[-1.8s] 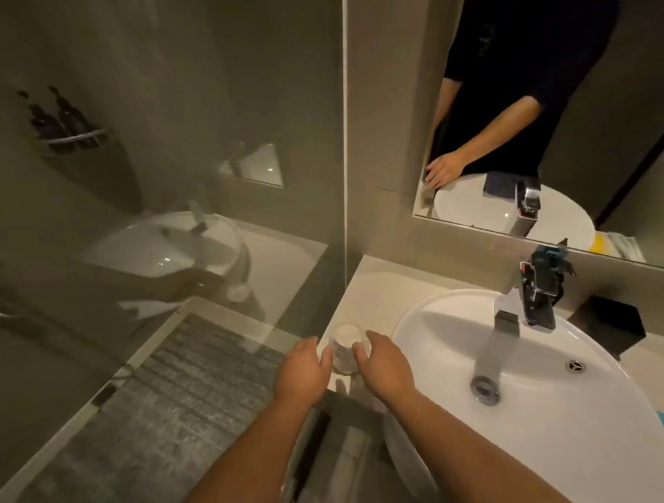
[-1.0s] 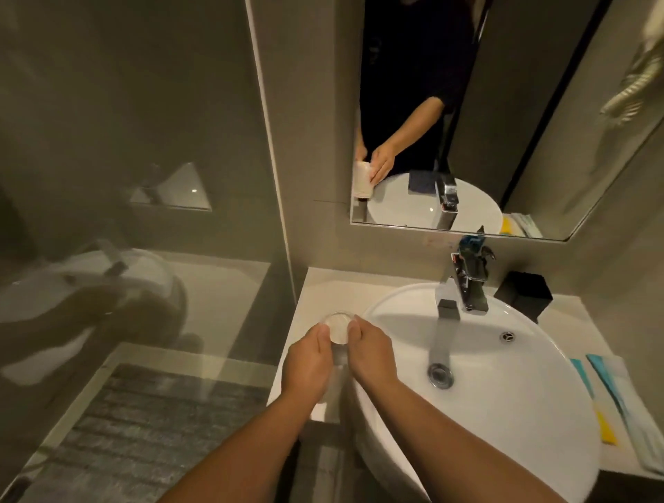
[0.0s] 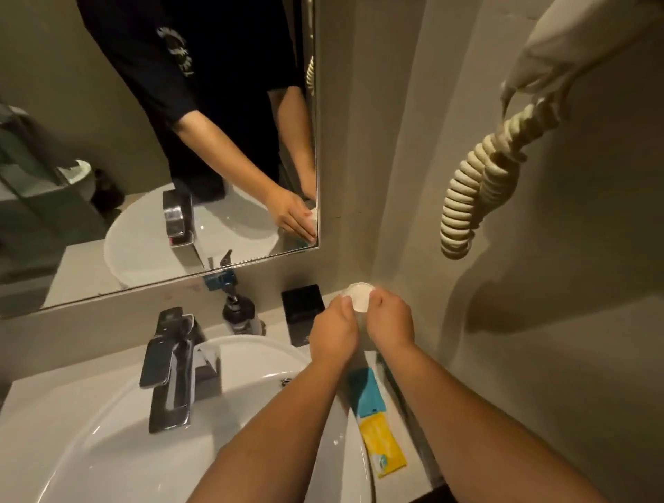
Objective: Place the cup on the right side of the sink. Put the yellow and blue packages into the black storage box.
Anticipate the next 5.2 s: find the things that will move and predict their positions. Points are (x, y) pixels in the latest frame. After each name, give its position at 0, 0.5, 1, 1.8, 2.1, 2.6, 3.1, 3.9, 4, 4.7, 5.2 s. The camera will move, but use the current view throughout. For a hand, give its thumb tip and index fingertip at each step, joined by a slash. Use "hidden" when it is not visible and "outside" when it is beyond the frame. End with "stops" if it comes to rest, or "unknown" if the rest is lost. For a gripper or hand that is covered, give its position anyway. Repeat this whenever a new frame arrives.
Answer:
white plastic-wrapped cup: (360, 301) (356, 287) stops
small yellow packet: (382, 444) (382, 444) (382, 444) (376, 440) (383, 439) (355, 342) (305, 292) (303, 300) (303, 300) (301, 313) (304, 310)
small blue packet: (364, 392) (364, 392) (364, 392) (373, 396) (372, 385) (336, 346) (292, 300) hidden hidden (297, 299) (299, 297)
left hand: (344, 295)/(354, 305) (344, 286)/(352, 295) (345, 285)/(348, 292) (366, 375)/(360, 368) (377, 376)/(368, 366) (332, 308)/(339, 317) (285, 283)/(279, 277) (288, 289)/(288, 286) (287, 288)/(288, 286) (284, 292)/(285, 285) (285, 296)/(286, 289)
right hand: (376, 295)/(369, 306) (372, 281)/(366, 291) (369, 279)/(368, 287) (376, 433)/(390, 416) (383, 429)/(394, 435) (354, 337)/(356, 337) (304, 282)/(306, 284) (303, 288)/(308, 297) (304, 287)/(308, 295) (309, 290)/(308, 299) (306, 285)/(310, 288)

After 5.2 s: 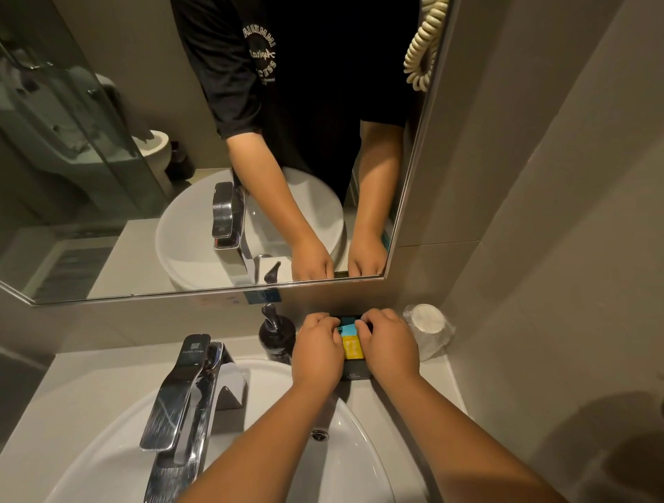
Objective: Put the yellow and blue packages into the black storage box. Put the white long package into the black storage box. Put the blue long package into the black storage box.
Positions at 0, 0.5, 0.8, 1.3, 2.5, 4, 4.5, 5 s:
long white package: hidden hidden (473, 466) (459, 471) (365, 292) (337, 311) stops
long blue package: (459, 472) (459, 472) (459, 472) (459, 472) (459, 472) (462, 468) outside (358, 306)
left hand: (333, 325)/(335, 315) (361, 367)/(367, 341) (395, 474)/(384, 453) (395, 480)/(390, 444) (352, 303)/(357, 298) (365, 445)/(364, 400) (362, 438)/(357, 409) (341, 318)/(349, 320)
right hand: (360, 316)/(363, 319) (440, 378)/(430, 390) outside outside (367, 303)/(367, 308) outside/(479, 496) (454, 495)/outside (359, 308)/(357, 311)

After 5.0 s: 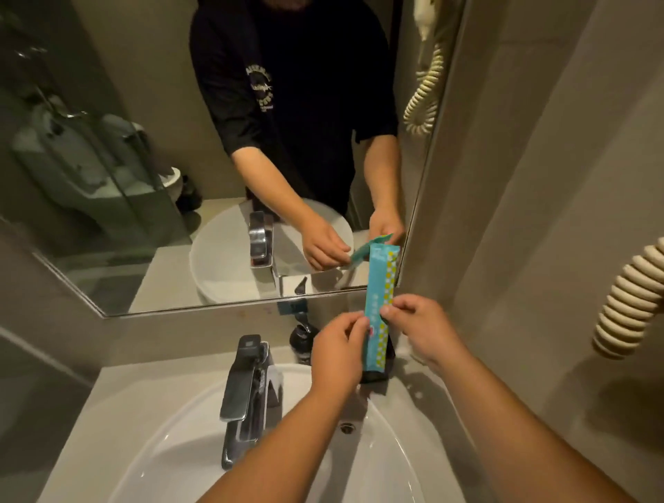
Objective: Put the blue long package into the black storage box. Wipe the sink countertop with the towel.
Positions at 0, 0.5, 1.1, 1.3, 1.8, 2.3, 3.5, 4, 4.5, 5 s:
long blue package: (380, 308) (374, 308) (369, 324) (368, 323) stops
left hand: (366, 319)/(373, 320) (365, 316)/(370, 317) (358, 336)/(359, 342) (356, 337)/(358, 341) (355, 340)/(351, 339) (364, 391)/(355, 378) outside outside outside outside
right hand: (380, 311)/(379, 313) (376, 313)/(374, 315) (373, 336)/(377, 342) (373, 334)/(375, 339) (375, 335)/(381, 314) (390, 376)/(393, 354) outside outside outside outside

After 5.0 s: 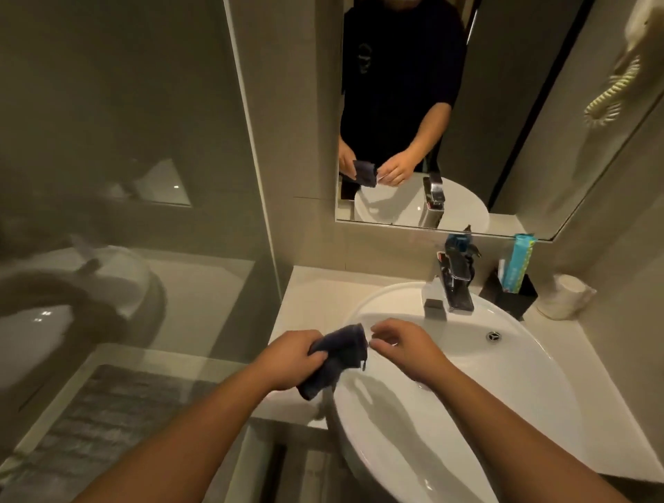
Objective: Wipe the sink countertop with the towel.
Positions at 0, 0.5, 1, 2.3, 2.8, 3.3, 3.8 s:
dark blue towel: (334, 358) (304, 243) (316, 254) (287, 347) (359, 283) (351, 299) (305, 395)
left hand: (323, 351)/(324, 354) (293, 252)/(295, 243) (304, 261)/(311, 244) (279, 342)/(289, 335) (347, 287)/(364, 273) (341, 305)/(358, 296) (307, 435)/(323, 408)
right hand: (371, 343)/(369, 333) (372, 299)/(386, 287) (375, 302)/(388, 289) stops

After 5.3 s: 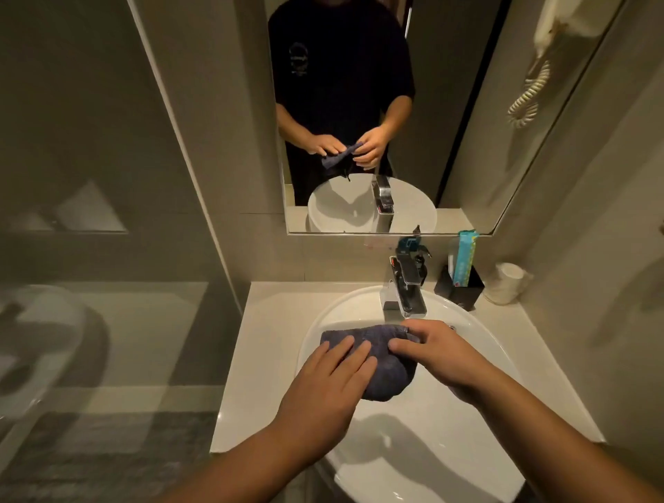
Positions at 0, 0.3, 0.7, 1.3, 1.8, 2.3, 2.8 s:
dark blue towel: (376, 358) (386, 359) (435, 451) outside outside outside outside
left hand: (345, 418)/(368, 367) (349, 362)/(333, 305) (406, 410)/(404, 395) outside (407, 455)/(397, 451) outside/(421, 465) outside/(415, 493)
right hand: (387, 340)/(378, 337) (395, 348)/(386, 347) (491, 433)/(471, 423) outside (464, 468)/(461, 453) outside/(451, 469) outside/(446, 498)

